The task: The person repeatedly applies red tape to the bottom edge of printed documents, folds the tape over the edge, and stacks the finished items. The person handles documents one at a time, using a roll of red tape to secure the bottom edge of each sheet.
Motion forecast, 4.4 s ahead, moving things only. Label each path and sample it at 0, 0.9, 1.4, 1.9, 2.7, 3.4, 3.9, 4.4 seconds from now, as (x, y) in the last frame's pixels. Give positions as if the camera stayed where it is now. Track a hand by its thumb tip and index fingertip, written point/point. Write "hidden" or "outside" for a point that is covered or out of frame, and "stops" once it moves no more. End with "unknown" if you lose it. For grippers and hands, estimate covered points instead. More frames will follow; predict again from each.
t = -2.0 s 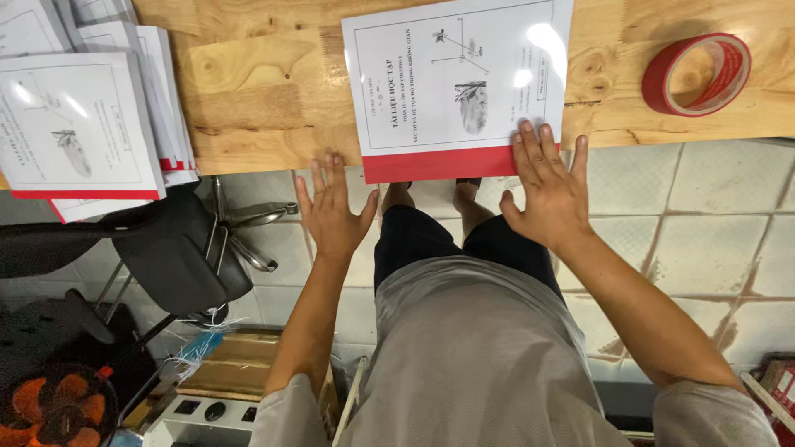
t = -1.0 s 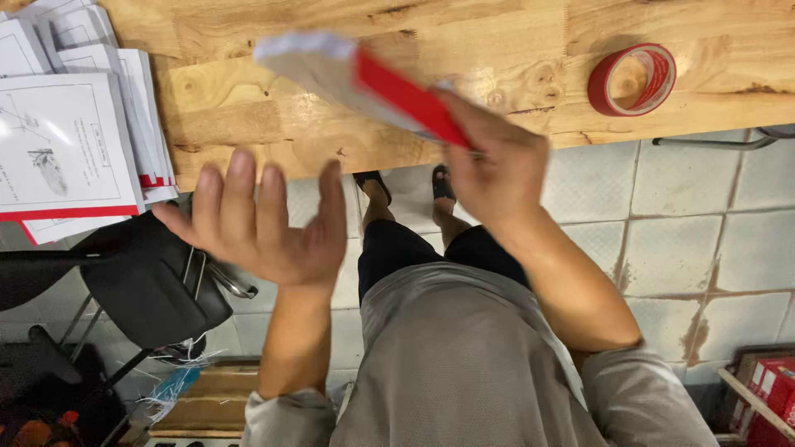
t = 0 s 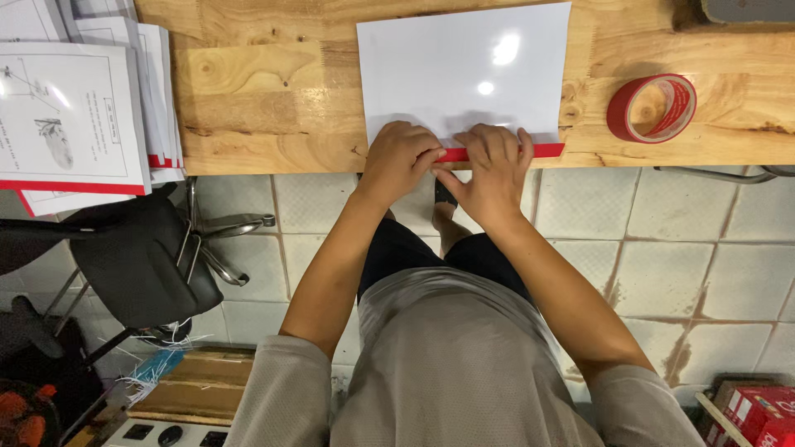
left hand: (443, 153)/(436, 155) (440, 162)/(434, 154) (372, 165)/(297, 132) (439, 167)/(427, 151) (444, 153)/(437, 147) (401, 165)/(384, 151) (382, 152)/(367, 142) (354, 148)/(329, 122)
right hand: (441, 174)/(466, 144) (452, 164)/(457, 148) (452, 157)/(459, 152) (475, 167)/(469, 140) (549, 132)/(549, 114) (506, 157)/(512, 125) (403, 160)/(420, 145) (393, 173)/(392, 139)

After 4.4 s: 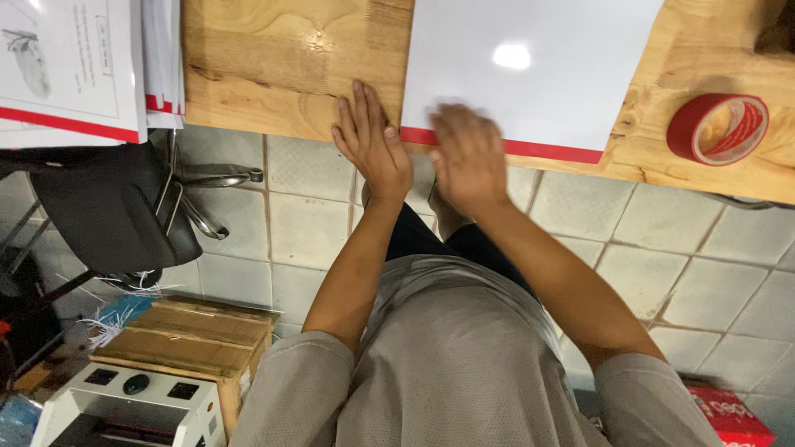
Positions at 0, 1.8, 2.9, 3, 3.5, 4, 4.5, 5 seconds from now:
white printed booklet with glossy cover: (522, 68) (31, 68) outside stops
white printed booklet with glossy cover: hidden outside (517, 68) (526, 65) (514, 81) (517, 68) stops
roll of red tape: (717, 128) (717, 128) (717, 128) (717, 128) (717, 128) (559, 258) (570, 240) (572, 315)
left hand: (388, 117)/(363, 82) outside (384, 185)/(374, 149) (427, 180)/(425, 146) (439, 162)/(439, 147) (583, 228)/(605, 209) (464, 201)/(468, 198) (361, 155)/(365, 156)
right hand: (428, 153)/(434, 114) (638, 31)/(649, 1) (527, 170)/(559, 120) (546, 174)/(574, 129) (632, 169)/(690, 130) (619, 324)/(615, 305) (571, 274)/(576, 245) (627, 339)/(631, 330)

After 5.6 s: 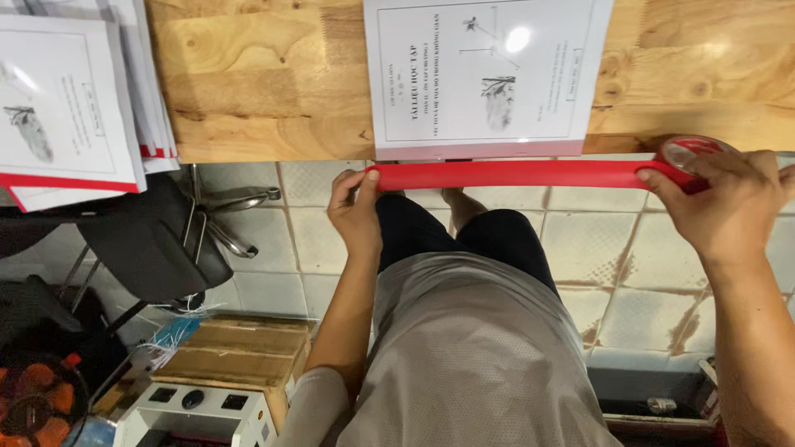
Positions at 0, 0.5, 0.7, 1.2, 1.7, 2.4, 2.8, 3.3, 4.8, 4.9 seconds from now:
white printed booklet with glossy cover: (484, 72) (484, 72) (484, 72) (484, 72) (484, 72) (484, 72) (484, 72) (484, 72) (486, 102) (492, 113)
roll of red tape: (693, 164) (697, 164) (696, 162) (701, 162) (698, 153) (674, 158) (677, 155) (677, 221) (711, 111) (711, 111)
left hand: (371, 173)/(366, 171) (383, 157)/(376, 144) (381, 155)/(376, 143) (378, 152)/(381, 146) (382, 153)/(380, 151) (594, 157)/(557, 66) (606, 156)/(554, 64) (612, 160)/(546, 71) (426, 189)/(436, 172) (428, 197)/(439, 181)
right hand: (647, 188)/(678, 165) (653, 180)/(677, 158) (653, 181)/(677, 163) (658, 180)/(683, 167) (663, 173)/(685, 160) (670, 173)/(686, 161) (676, 168)/(697, 161) (678, 207)/(671, 223) (560, 206)/(586, 163) (499, 208)/(506, 166)

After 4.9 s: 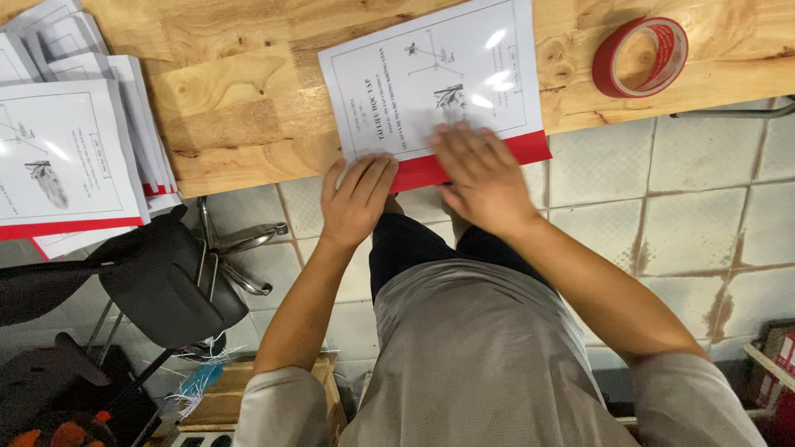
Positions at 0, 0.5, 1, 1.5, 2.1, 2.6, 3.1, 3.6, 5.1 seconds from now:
white printed booklet with glossy cover: (435, 97) (435, 68) (436, 74) (430, 77) (422, 78) (430, 82) (437, 73) (427, 77) (442, 72)
left hand: (382, 174)/(388, 157) (445, 182)/(430, 141) (419, 153)/(413, 148) (417, 145)/(411, 144) (422, 153)/(396, 133) (282, 168)/(243, 163) (405, 148)/(392, 144) (401, 147)/(391, 142) (369, 147)/(327, 118)
right hand: (450, 176)/(444, 133) (471, 128)/(468, 131) (442, 168)/(461, 156) (505, 148)/(532, 126) (425, 151)/(430, 144) (430, 152)/(436, 147) (521, 136)/(528, 124) (520, 121)/(530, 98) (390, 146)/(399, 136)

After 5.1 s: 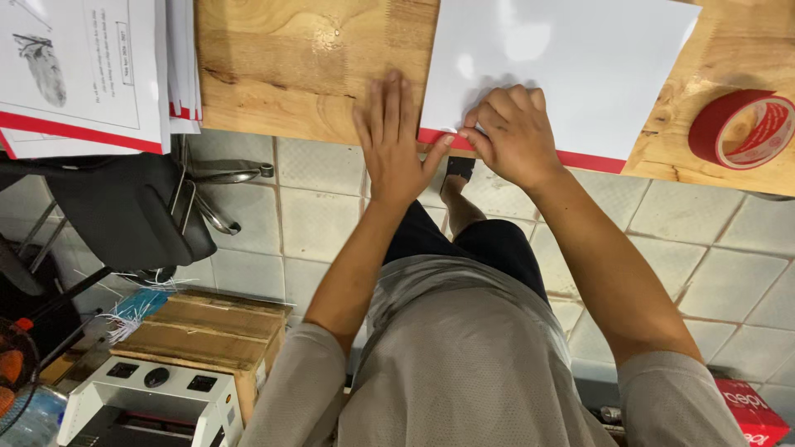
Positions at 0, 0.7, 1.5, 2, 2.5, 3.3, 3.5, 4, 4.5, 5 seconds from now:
white printed booklet with glossy cover: (547, 72) (553, 75) outside outside (51, 59) (56, 53) stops
white printed booklet with glossy cover: hidden hidden hidden hidden hidden outside (588, 47) (543, 77) (550, 99) (543, 83)
roll of red tape: (740, 129) (740, 129) (740, 129) (740, 129) (740, 129) (740, 129) (740, 129) (740, 129) (740, 129) (581, 237)
left hand: (439, 131)/(404, 85) (443, 133)/(409, 91) outside outside (30, 136)/(34, 135) (353, 181)/(312, 147) (479, 186)/(485, 147) (486, 192)/(501, 164) (508, 210)/(510, 185) (608, 277)/(627, 248)
right hand: (459, 134)/(473, 127) (604, 204)/(646, 166) unknown

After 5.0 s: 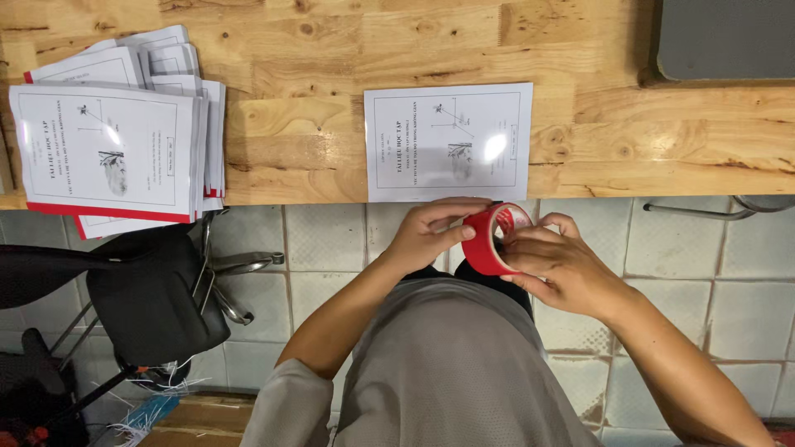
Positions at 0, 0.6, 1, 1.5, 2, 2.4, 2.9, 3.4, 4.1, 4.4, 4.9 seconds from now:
roll of red tape: (497, 238) (480, 273) (520, 250) (598, 219) (626, 207) (622, 204) (613, 206) (597, 202) (573, 202) (563, 204) (569, 199)
left hand: (470, 227)/(478, 205) (388, 223)/(396, 223) (318, 199)/(323, 197) (336, 205)/(336, 202) (367, 192)/(350, 180) (364, 184)/(360, 178) (358, 182)/(360, 178) (361, 181)/(362, 178) (497, 179)/(467, 120) (523, 177)/(482, 112) (519, 179)/(482, 112)
right hand: (513, 286)/(509, 267) (495, 293)/(490, 280) (505, 256)/(516, 268) (561, 220)/(574, 204) (582, 207)/(600, 191) (574, 198)/(592, 182) (571, 198)/(589, 188) (569, 183)/(584, 178) (575, 184)/(586, 184) (579, 183)/(589, 182) (582, 188)/(592, 182)

